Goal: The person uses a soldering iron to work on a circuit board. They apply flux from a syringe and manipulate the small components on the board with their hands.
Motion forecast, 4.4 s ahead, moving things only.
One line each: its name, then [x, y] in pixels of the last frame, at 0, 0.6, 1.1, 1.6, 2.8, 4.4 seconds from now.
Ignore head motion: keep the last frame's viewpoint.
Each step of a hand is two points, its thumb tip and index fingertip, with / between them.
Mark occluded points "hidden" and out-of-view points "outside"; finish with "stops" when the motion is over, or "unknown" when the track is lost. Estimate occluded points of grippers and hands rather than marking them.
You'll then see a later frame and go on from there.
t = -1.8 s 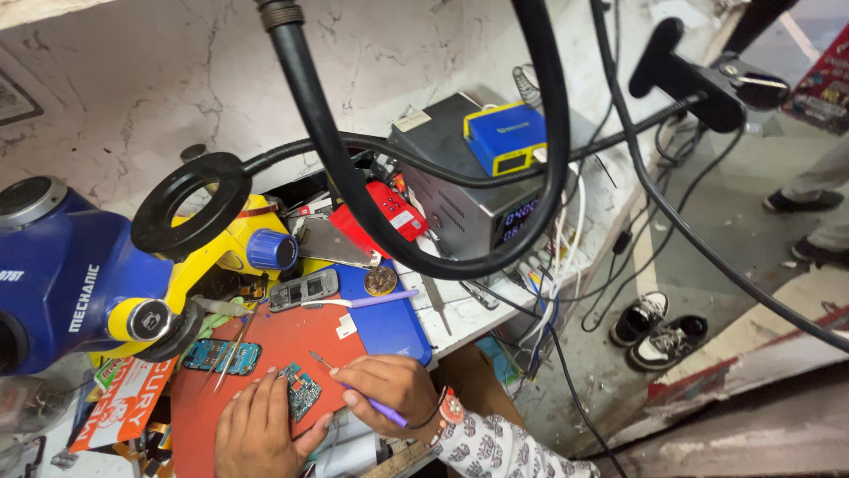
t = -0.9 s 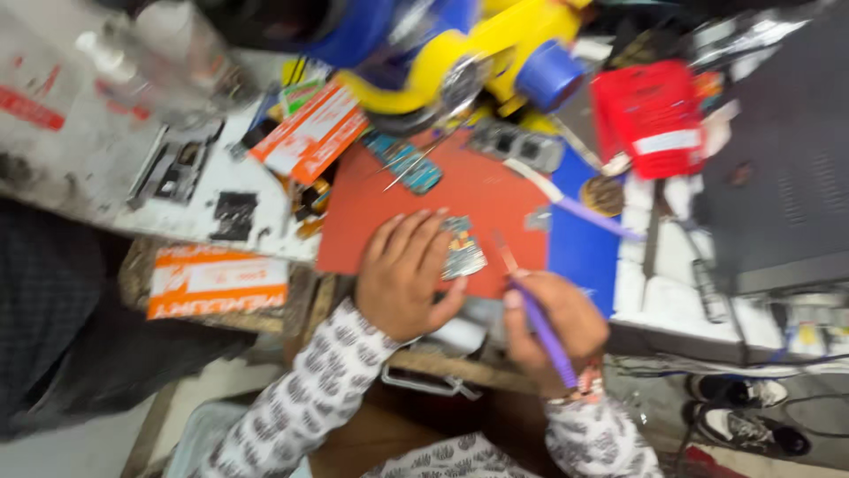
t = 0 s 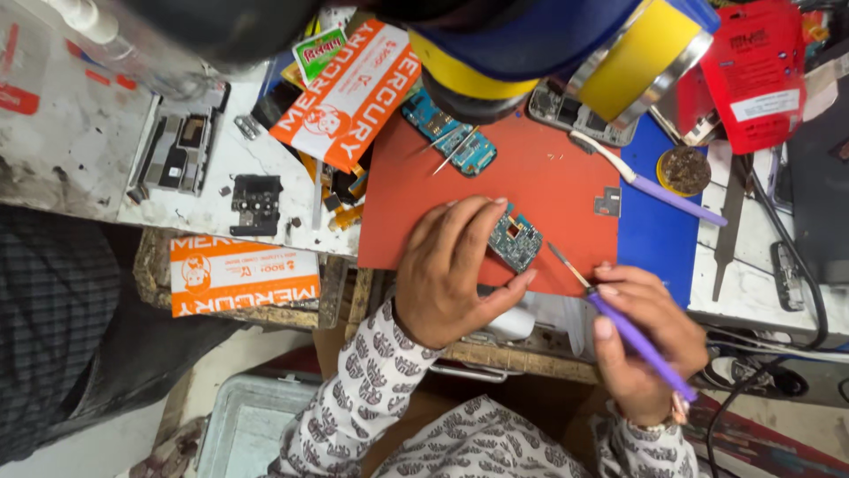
purple-handled soldering iron: [622, 325] [592, 330] [590, 332] [586, 330] stops
right hand: [596, 316]/[606, 297] [584, 326]/[583, 297] [582, 319]/[579, 295] [577, 320]/[575, 294] stops

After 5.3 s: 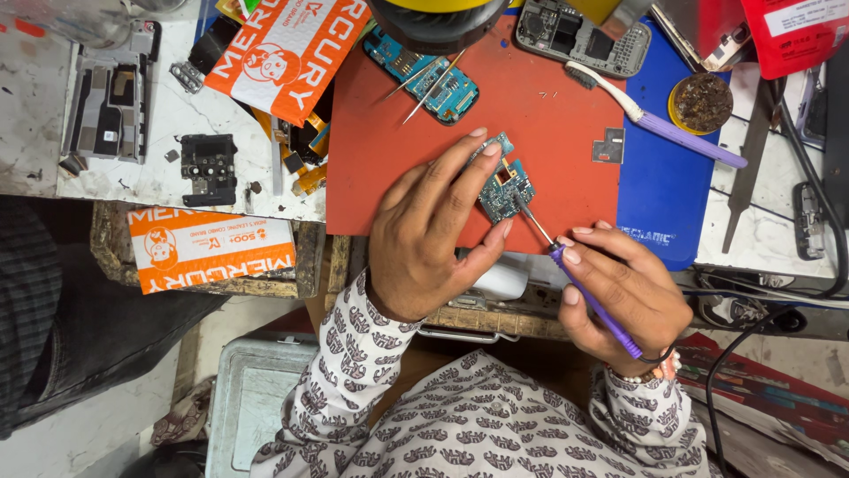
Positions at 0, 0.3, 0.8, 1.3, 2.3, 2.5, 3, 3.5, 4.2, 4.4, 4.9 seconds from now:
purple-handled soldering iron: [580, 284] [580, 284] [580, 291] [582, 221] [595, 265] [598, 305] [605, 291] [590, 294] stops
small notched circuit board: [503, 181] [500, 179] [499, 204] [510, 197] [517, 195] [517, 195] [517, 195] [498, 179] stops
left hand: [500, 222]/[492, 145] [497, 222]/[486, 143] [499, 247]/[471, 168] [504, 251]/[492, 174] [474, 368]/[460, 263] [518, 261]/[500, 181] [515, 239]/[472, 143] [497, 227]/[461, 160] [499, 229]/[462, 163] [499, 229]/[463, 164] [500, 229]/[467, 168]
right hand: [571, 274]/[568, 250] [569, 272]/[568, 248] [576, 287]/[571, 261] [570, 216]/[567, 189] [591, 255]/[582, 230] [593, 298]/[592, 271] [596, 284]/[599, 254] [577, 284]/[580, 258] [574, 288]/[570, 258] stops

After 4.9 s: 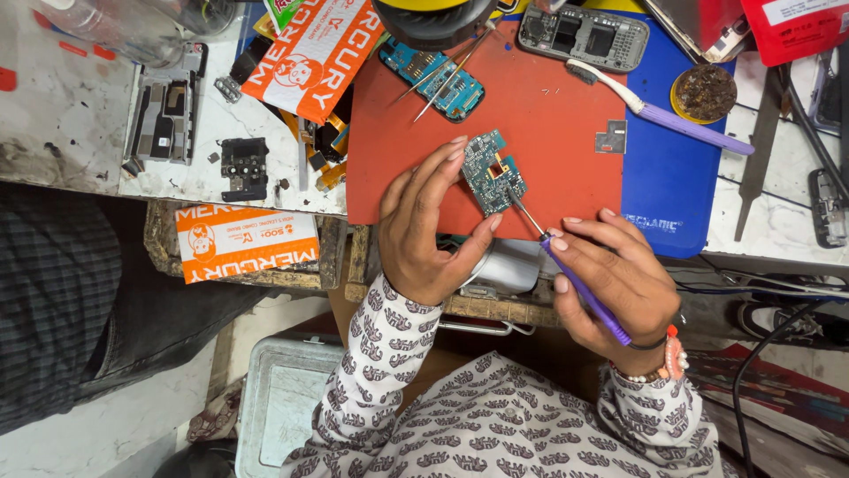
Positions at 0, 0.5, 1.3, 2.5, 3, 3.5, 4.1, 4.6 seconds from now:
purple-handled soldering iron: [572, 275] [573, 278] [636, 262] [597, 268] [637, 251] [627, 218] stops
small notched circuit board: [491, 171] [490, 171] [529, 154] [529, 165] [523, 171] [515, 169] stops
left hand: [492, 215]/[454, 154] [491, 213]/[455, 154] [491, 168]/[538, 95] [499, 194]/[507, 133] [487, 197]/[503, 97] [484, 196]/[491, 113] [484, 199]/[493, 118] [482, 199]/[499, 116]
right hand: [563, 267]/[556, 238] [567, 271]/[556, 244] [626, 271]/[646, 231] [586, 253]/[590, 231] [610, 237]/[604, 216] [604, 219]/[597, 188] stops

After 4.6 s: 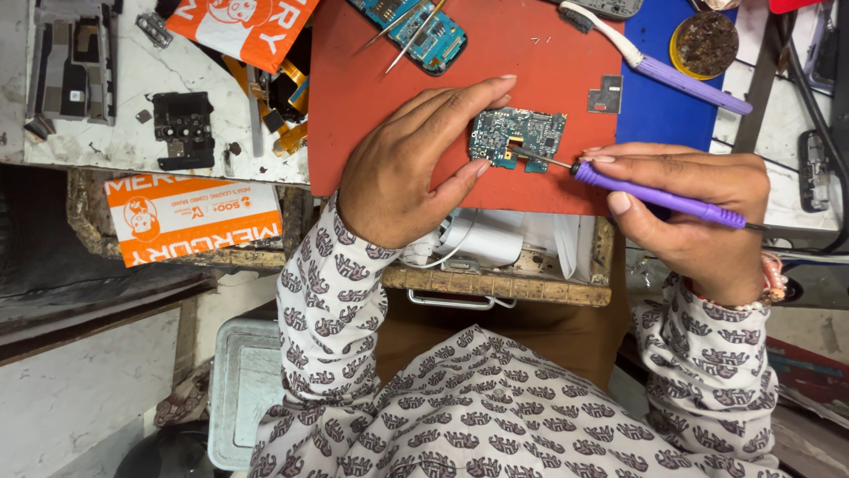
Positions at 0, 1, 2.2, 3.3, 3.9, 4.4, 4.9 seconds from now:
purple-handled soldering iron: [633, 189] [638, 187] [644, 189] [651, 184] [623, 175] stops
small notched circuit board: [516, 138] [524, 137] [546, 134] [497, 130] [510, 126] stops
left hand: [480, 171]/[503, 74] [482, 170]/[514, 86] [506, 162]/[531, 82] [467, 158]/[483, 93] [470, 160]/[499, 77] stops
right hand: [607, 190]/[604, 156] [615, 190]/[610, 156] [622, 201]/[616, 167] [634, 206]/[632, 168] [606, 175]/[600, 141] [602, 174]/[600, 142] [600, 170]/[599, 139]

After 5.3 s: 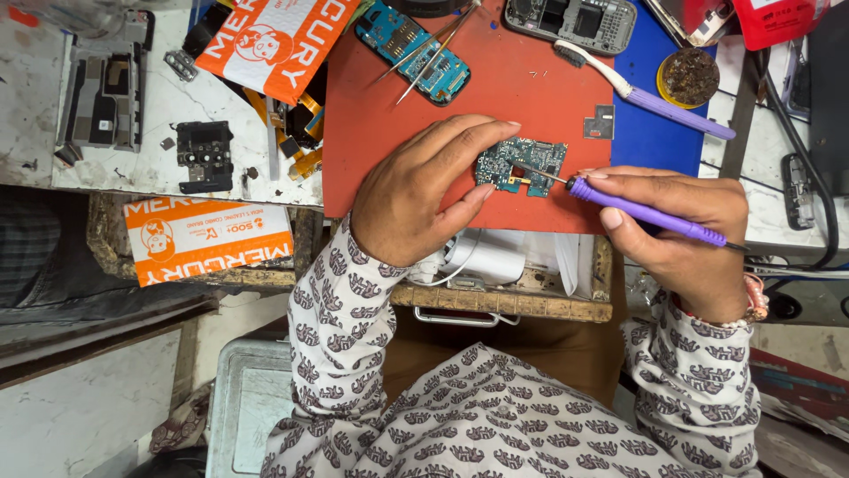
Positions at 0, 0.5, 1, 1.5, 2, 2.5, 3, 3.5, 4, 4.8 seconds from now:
purple-handled soldering iron: [624, 206] [644, 211] [642, 216] [629, 217] [672, 217] [658, 231] [663, 231] [658, 220] [652, 221] [654, 226]
small notched circuit board: [520, 165] [519, 171] [519, 167] [513, 168] [527, 176] [523, 184] [526, 186] [518, 179] [518, 181] [521, 185]
left hand: [484, 195]/[511, 123] [481, 203]/[505, 131] [499, 207]/[507, 142] [498, 218]/[534, 114] [522, 231]/[553, 109] [513, 235]/[542, 129] [516, 240]/[550, 125] [510, 228]/[536, 116] [510, 231]/[535, 118] [510, 235]/[535, 127]
right hand: [604, 207]/[600, 175] [615, 211]/[610, 181] [624, 230]/[620, 198] [616, 226]/[605, 196] [646, 214]/[642, 175] [628, 229]/[628, 195] [634, 223]/[631, 207] [627, 216]/[620, 194] [618, 219]/[611, 198] [617, 219]/[614, 197]

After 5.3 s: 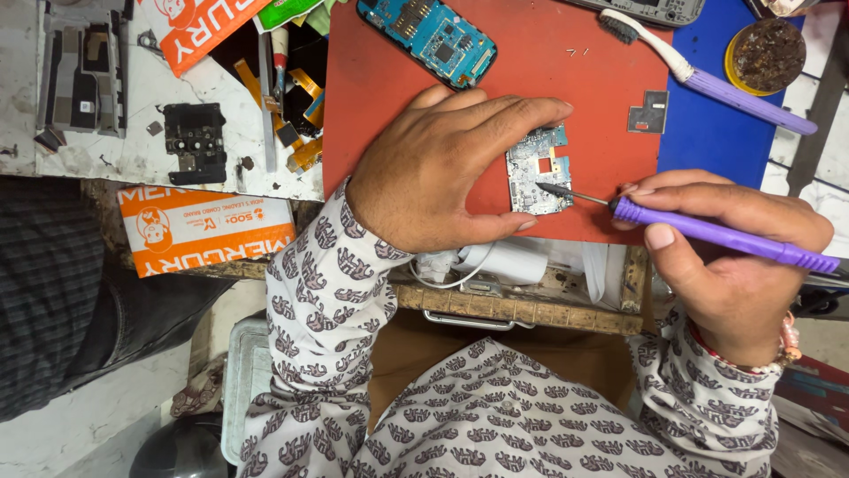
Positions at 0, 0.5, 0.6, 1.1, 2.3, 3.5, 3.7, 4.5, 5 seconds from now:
purple-handled soldering iron: [691, 226] [690, 225] [691, 229] [691, 229] [692, 231] [693, 233] [692, 231] [731, 245] [689, 295]
right hand: [648, 217]/[646, 191] [650, 219]/[646, 192] [650, 219]/[647, 193] [649, 220]/[645, 194] [649, 222]/[645, 195] [653, 223]/[647, 199] [650, 221]/[647, 196] [704, 239]/[709, 213] [686, 280]/[700, 256]

